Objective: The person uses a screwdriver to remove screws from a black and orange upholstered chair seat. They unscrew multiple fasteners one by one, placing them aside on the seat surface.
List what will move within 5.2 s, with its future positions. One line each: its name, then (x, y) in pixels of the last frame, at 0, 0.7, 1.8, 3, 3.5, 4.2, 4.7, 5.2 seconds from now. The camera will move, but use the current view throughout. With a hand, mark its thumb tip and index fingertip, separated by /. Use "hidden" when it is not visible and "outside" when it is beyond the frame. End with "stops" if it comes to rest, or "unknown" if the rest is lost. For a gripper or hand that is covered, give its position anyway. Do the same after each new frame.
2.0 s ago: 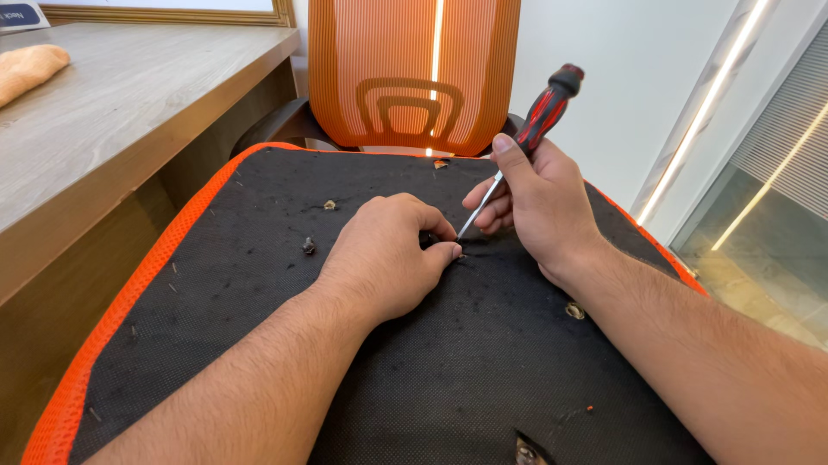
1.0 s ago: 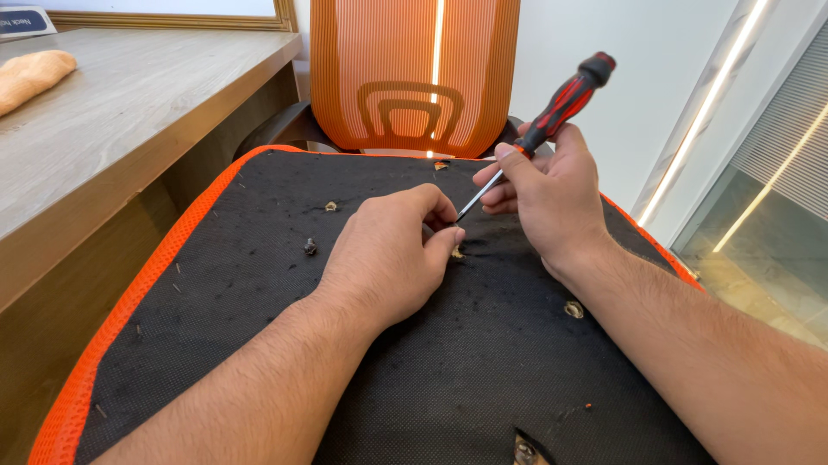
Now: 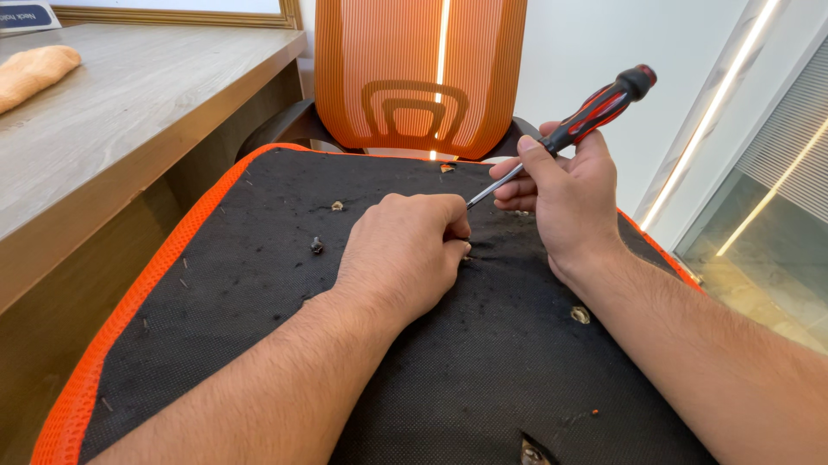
red and black screwdriver: (556, 139) (559, 124) (501, 123) (490, 122) (488, 121) (533, 111) (542, 135) (521, 138)
left hand: (464, 246)/(458, 244) (468, 242)/(452, 222) (473, 241)/(463, 232) (472, 247)/(465, 239) (475, 247)/(463, 239) (467, 232)/(457, 219) (430, 213)/(426, 213) (431, 224)/(425, 226)
right hand: (531, 137)/(542, 131) (523, 129)/(534, 112) (468, 174)/(467, 194) (463, 173)/(462, 189) (463, 181)/(468, 191) (482, 159)/(482, 171) (494, 158)/(497, 150) (494, 145)/(492, 153)

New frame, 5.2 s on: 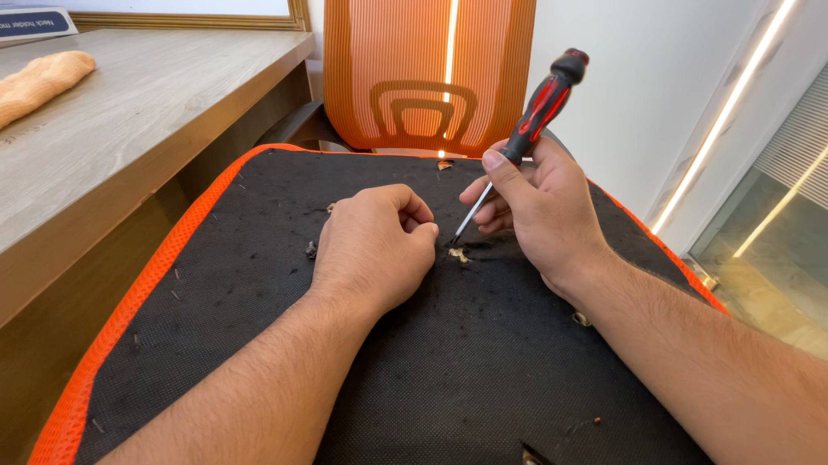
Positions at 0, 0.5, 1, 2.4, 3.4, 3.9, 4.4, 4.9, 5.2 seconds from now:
red and black screwdriver: (520, 143) (535, 137) (531, 130) (529, 141) (517, 126) (518, 132) (515, 133) stops
left hand: (430, 230)/(425, 231) (434, 222)/(424, 224) (431, 226)/(412, 212) (446, 244)/(431, 230) (443, 241)/(434, 230) (438, 237)/(432, 230) stops
right hand: (493, 150)/(491, 158) (520, 126)/(505, 140) (512, 120)/(496, 130) (521, 128)/(497, 133) (489, 131)/(478, 135) (491, 137)/(491, 151) (493, 137)/(488, 153) (501, 135)/(478, 139) (497, 135)/(482, 152)

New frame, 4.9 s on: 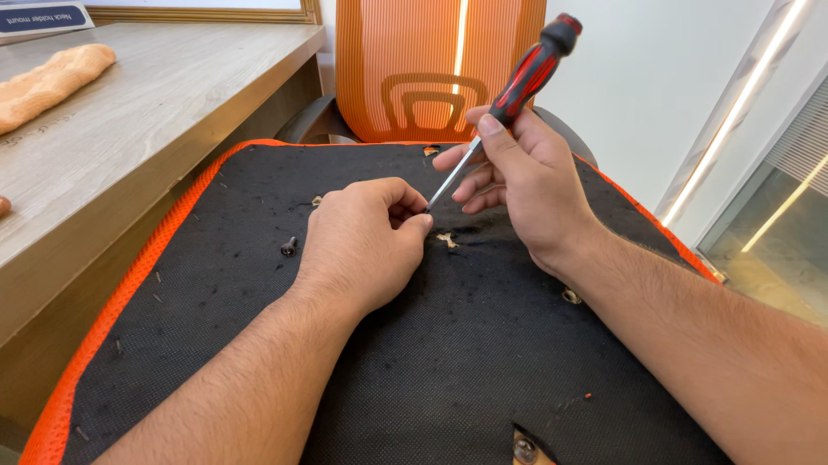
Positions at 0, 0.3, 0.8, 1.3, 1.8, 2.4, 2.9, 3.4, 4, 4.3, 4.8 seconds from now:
left hand: (427, 222)/(421, 217) (425, 219)/(420, 216) (426, 216)/(420, 213) (434, 225)/(426, 197) (435, 226)/(422, 206) (431, 233)/(424, 210) (430, 232)/(425, 209) (424, 221)/(433, 198) (428, 224)/(430, 203) stops
right hand: (492, 116)/(470, 120) (489, 116)/(475, 135) (501, 120)/(471, 119) (478, 120)/(473, 125) (477, 127)/(470, 115) (474, 132)/(470, 124) (460, 149)/(458, 134) (476, 132)/(467, 127) (472, 135)/(474, 124) (471, 134)/(474, 118) (469, 134)/(455, 127)

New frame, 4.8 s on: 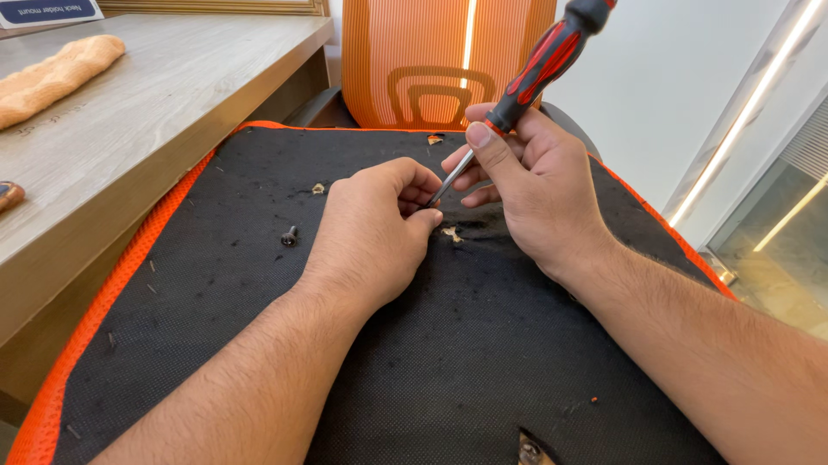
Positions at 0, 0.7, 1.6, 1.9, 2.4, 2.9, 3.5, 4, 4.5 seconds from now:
red and black screwdriver: (515, 103) (505, 103) (499, 105) (494, 105) (507, 105) (509, 113) (502, 108) (507, 106) (496, 109)
left hand: (440, 213)/(437, 196) (437, 214)/(430, 193) (427, 217)/(427, 190) (424, 217)/(429, 188) (422, 218)/(429, 192) (415, 218)/(429, 194) (419, 216)/(430, 193) (422, 212)/(427, 193) (415, 221)/(418, 197)
right hand: (482, 126)/(468, 119) (467, 146)/(470, 100) (463, 147)/(443, 145) (455, 150)/(445, 158) (464, 143)/(446, 159) (457, 149)/(445, 164) (452, 148)/(439, 165) (446, 161)/(437, 152) (460, 145)/(436, 159)

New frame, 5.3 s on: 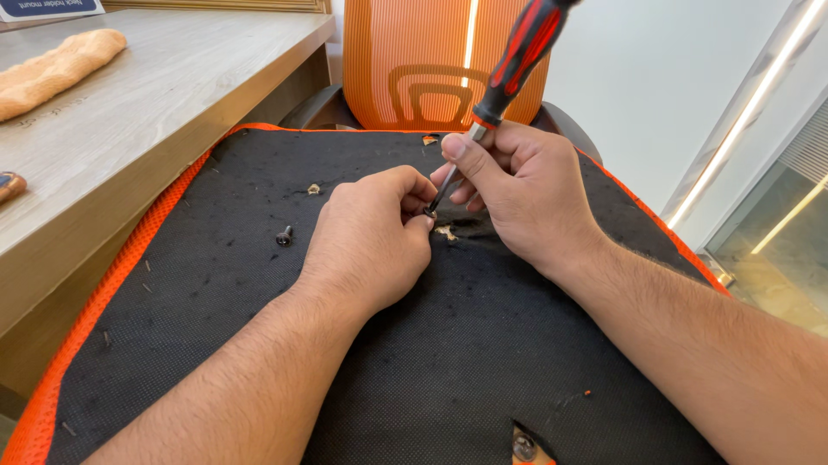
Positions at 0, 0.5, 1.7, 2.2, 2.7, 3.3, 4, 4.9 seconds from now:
red and black screwdriver: (497, 98) (510, 104) (492, 115) (438, 160) (432, 153) (411, 189) (432, 141) (423, 159)
small dark screw: (428, 213) (428, 215) (422, 204) (422, 207) (415, 206) stops
left hand: (423, 218)/(428, 201) (425, 220)/(428, 203) (423, 212)/(426, 194) (423, 215)/(426, 195) (414, 220)/(372, 150) (415, 213)/(345, 133) (405, 218)/(333, 119) (406, 218)/(334, 119)
right hand: (454, 141)/(448, 163) (461, 141)/(448, 154) (470, 137)/(472, 133) (437, 184)/(444, 150) (434, 173)/(435, 145) (419, 213)/(418, 188) (444, 159)/(440, 141) (432, 179)/(430, 151)

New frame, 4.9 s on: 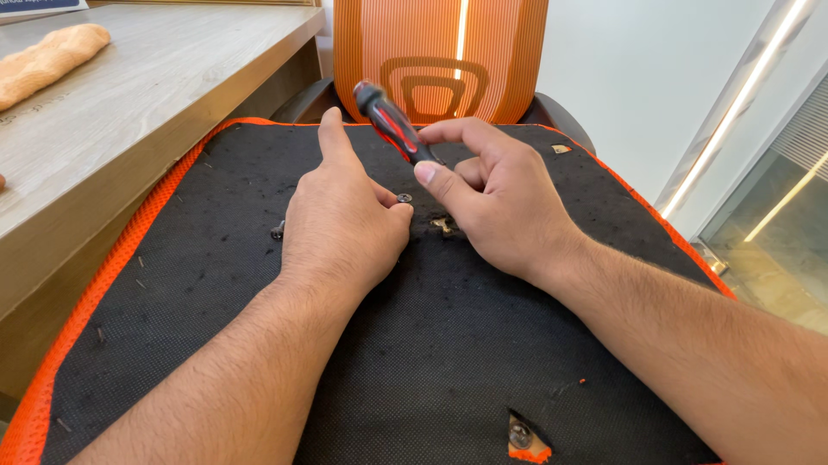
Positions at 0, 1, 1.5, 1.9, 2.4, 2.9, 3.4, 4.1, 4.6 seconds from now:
red and black screwdriver: (415, 151) (407, 186) (404, 182) (406, 188) (411, 157) (409, 182) stops
right hand: (425, 172)/(422, 142) (418, 205)/(409, 181) (412, 203)/(405, 175) (416, 207)/(408, 182) (421, 179)/(416, 151) (417, 197)/(406, 185) (418, 207)/(409, 184) (414, 195)/(401, 176) (418, 204)/(407, 177)

